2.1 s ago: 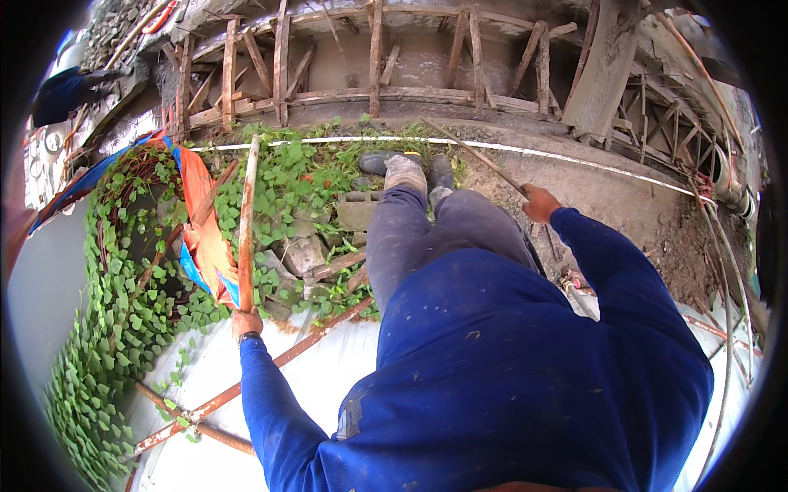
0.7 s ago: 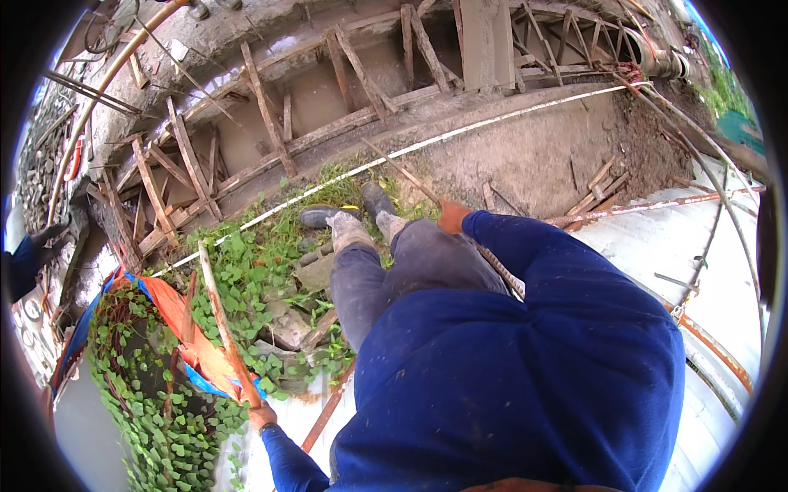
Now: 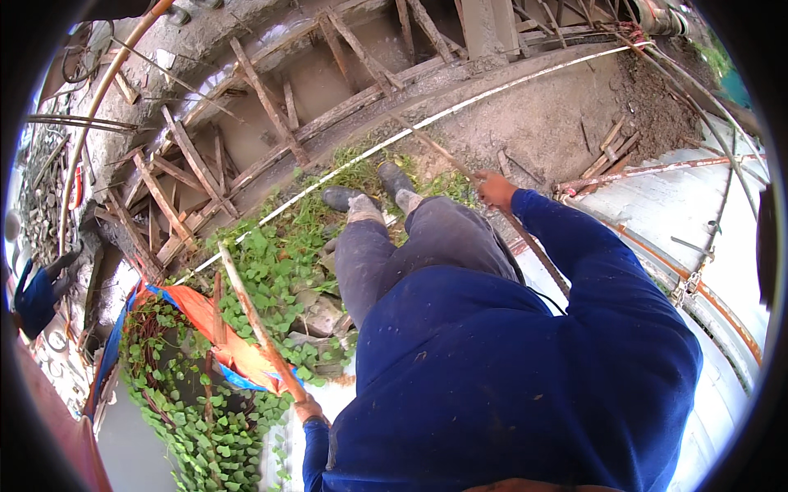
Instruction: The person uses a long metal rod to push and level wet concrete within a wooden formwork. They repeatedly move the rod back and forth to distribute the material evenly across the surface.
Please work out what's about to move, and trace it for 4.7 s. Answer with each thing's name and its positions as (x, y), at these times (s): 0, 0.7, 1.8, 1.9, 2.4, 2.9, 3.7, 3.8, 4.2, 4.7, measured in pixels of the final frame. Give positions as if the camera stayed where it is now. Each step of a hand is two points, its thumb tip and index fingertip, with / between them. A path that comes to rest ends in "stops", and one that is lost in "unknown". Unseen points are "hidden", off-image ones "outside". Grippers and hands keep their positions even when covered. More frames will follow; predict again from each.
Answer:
long rusty metal rod: (480, 184) (505, 137) (370, 176) (359, 180) (387, 185) (422, 154) (339, 212) (345, 215) (423, 170) (371, 177)
left hand: (306, 395)/(299, 402) (451, 183)/(450, 185) (389, 202)/(391, 198) (381, 206)/(383, 202) (388, 247)/(389, 239) (419, 175)/(419, 173) (358, 242)/(359, 236) (363, 260)/(363, 251) (413, 206)/(417, 197) (371, 209)/(371, 201)
right hand: (477, 192)/(469, 183) (505, 131)/(502, 135) (366, 187)/(362, 185) (349, 196)/(348, 195) (374, 185)/(378, 180) (429, 155)/(428, 150) (326, 212)/(328, 204) (337, 214)/(338, 202) (419, 160)/(421, 157) (378, 180)/(378, 178)

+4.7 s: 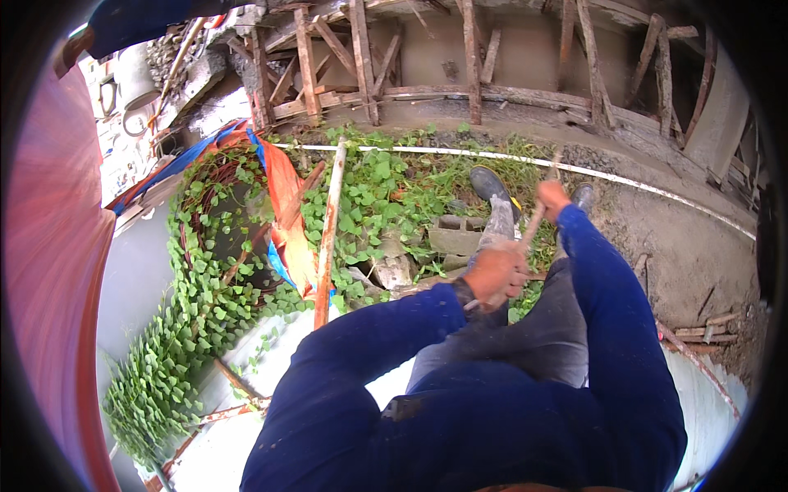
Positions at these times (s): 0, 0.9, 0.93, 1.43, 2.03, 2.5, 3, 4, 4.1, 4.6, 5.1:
long rusty metal rod: (540, 209) (587, 252) (598, 248) (591, 212) (500, 210) (579, 246) (614, 225) (495, 243) (519, 247) (587, 227) (547, 195)
left hand: (521, 260)/(527, 250) (551, 308)/(559, 296) (565, 298)/(573, 289) (574, 252)/(582, 249) (511, 276)/(518, 271) (540, 323)/(546, 305) (590, 261)/(596, 259) (455, 328)/(466, 303) (469, 328)/(482, 303) (574, 255)/(577, 258) (511, 244)/(511, 253)
right hand: (540, 205)/(542, 204) (590, 222)/(600, 216) (601, 220)/(611, 215) (584, 212)/(588, 207) (477, 189)/(477, 185) (566, 220)/(579, 211) (610, 215)/(611, 216) (495, 219)/(506, 208) (522, 221)/(534, 211) (597, 198)/(596, 201) (536, 187)/(538, 189)

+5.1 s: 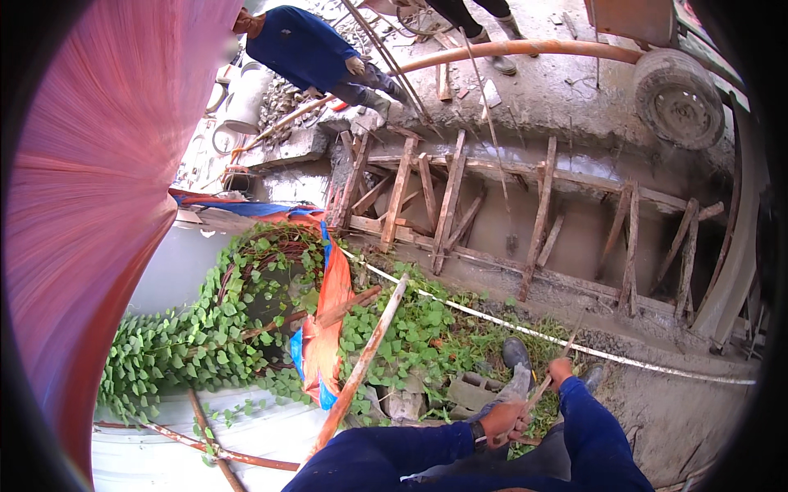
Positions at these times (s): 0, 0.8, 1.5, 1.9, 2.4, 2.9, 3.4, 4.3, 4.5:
long rusty metal rod: (549, 378) (497, 378) (495, 386) (498, 391) (521, 394) (545, 408) (624, 411) (504, 388) (507, 408)
left hand: (519, 408)/(517, 414) (465, 414)/(472, 408) (465, 422)/(473, 415) (473, 429)/(479, 419) (501, 435)/(504, 423) (518, 476)/(522, 458) (595, 442)/(601, 431) (493, 447)/(497, 432) (471, 473)/(480, 455)
right hand: (539, 373)/(539, 374) (496, 375)/(505, 370) (495, 380)/(502, 374) (497, 385)/(503, 378) (532, 394)/(530, 398) (530, 390)/(536, 388) (620, 395)/(617, 395) (491, 371)/(492, 371) (499, 390)/(506, 387)

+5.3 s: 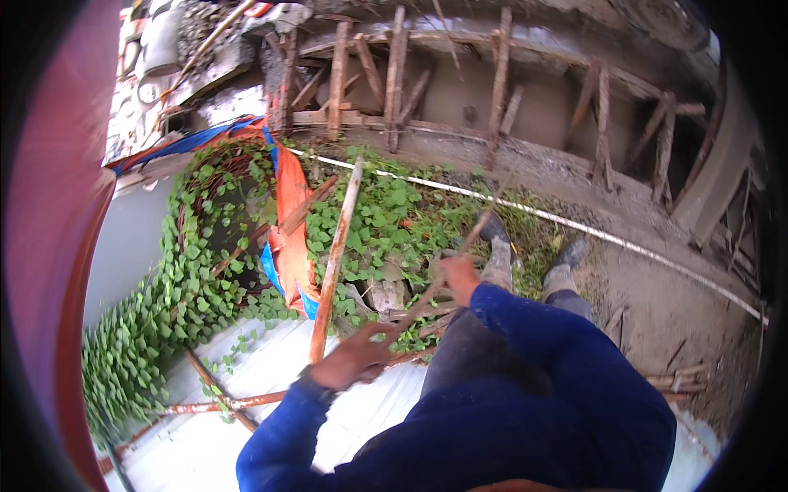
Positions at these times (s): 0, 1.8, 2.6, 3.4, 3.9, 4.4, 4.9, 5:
long rusty metal rod: (443, 279) (408, 249) (428, 259) (426, 273) (413, 234) (432, 271) (403, 250) (399, 267)
left hand: (389, 356)/(395, 337) (386, 290)/(391, 277) (399, 306)/(403, 292) (401, 328)/(403, 314) (424, 280)/(414, 269) (405, 331)/(405, 313) (402, 321)/(396, 305) (390, 344)/(385, 327)
right hand: (437, 264)/(447, 259) (411, 250)/(413, 249) (428, 259)/(430, 252) (432, 267)/(437, 244) (410, 232)/(413, 215) (434, 266)/(435, 249) (393, 260)/(405, 238) (391, 270)/(402, 256)

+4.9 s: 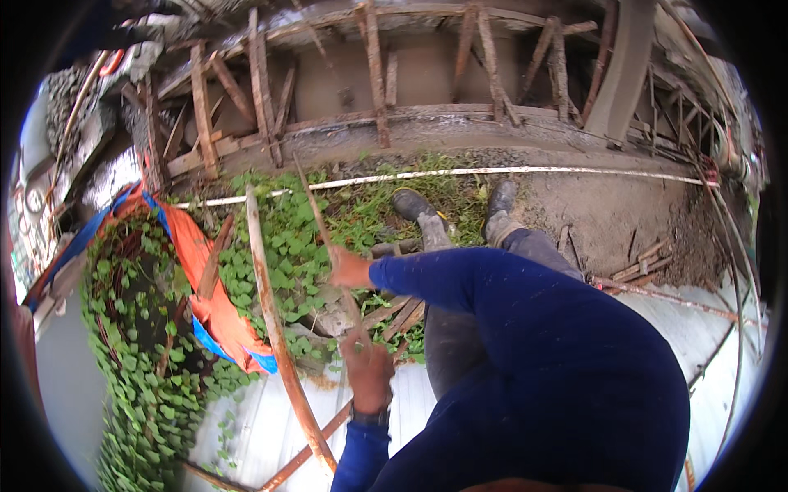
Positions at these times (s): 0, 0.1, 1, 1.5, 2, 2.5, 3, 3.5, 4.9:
long rusty metal rod: (337, 268) (342, 289) (491, 248) (589, 228) (551, 226) (610, 221) (653, 218) (698, 221) (725, 212)
left hand: (379, 347)/(361, 333) (381, 379)/(364, 363) (524, 348)/(512, 324) (594, 301)/(589, 277) (530, 245)/(528, 237) (539, 238)/(539, 231) (654, 213)/(655, 217) (695, 226)/(696, 228) (761, 256)/(750, 245)
right hand: (329, 281)/(331, 251) (332, 293)/(336, 272) (458, 235)/(459, 237) (562, 202)/(557, 209) (615, 263)/(611, 260) (624, 286)/(622, 279) (641, 314)/(639, 312) (670, 281)/(667, 278) (701, 207)/(697, 206)

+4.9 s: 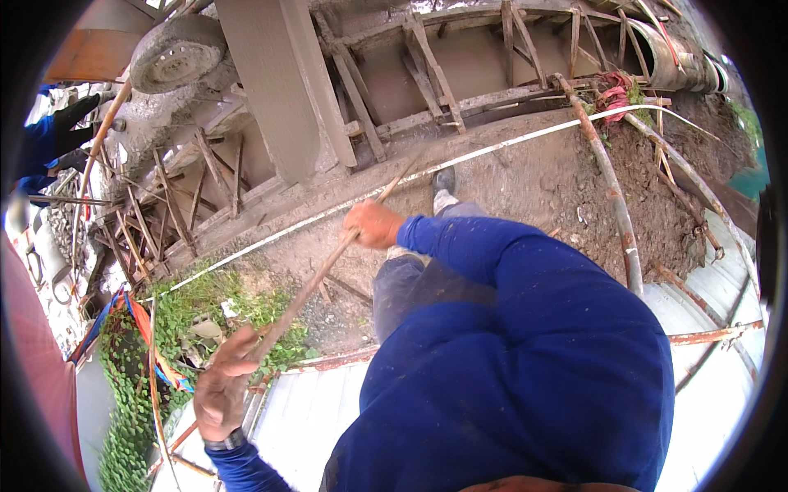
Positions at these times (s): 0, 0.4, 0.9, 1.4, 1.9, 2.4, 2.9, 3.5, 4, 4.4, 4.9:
long rusty metal rod: (348, 239) (374, 184) (425, 150) (407, 164) (378, 182) (407, 178) (383, 186) (366, 200) (415, 169) (363, 183) (416, 164)
left hand: (225, 399)/(250, 349) (354, 240)/(362, 237) (376, 182)/(385, 185) (404, 199)/(412, 190) (326, 244)/(334, 232) (359, 226)/(364, 225) (370, 225)/(376, 220) (302, 273)/(309, 262) (373, 212)/(376, 213) (308, 239)/(312, 232) (369, 206)/(370, 205)
right hand: (347, 238)/(353, 236) (366, 196)/(372, 194) (419, 166)/(421, 166) (400, 179)/(401, 178) (375, 195)/(377, 196) (411, 184)/(413, 183) (383, 192)/(386, 190) (367, 212)/(369, 212) (420, 177)/(417, 177) (362, 199)/(363, 202) (420, 174)/(418, 175)

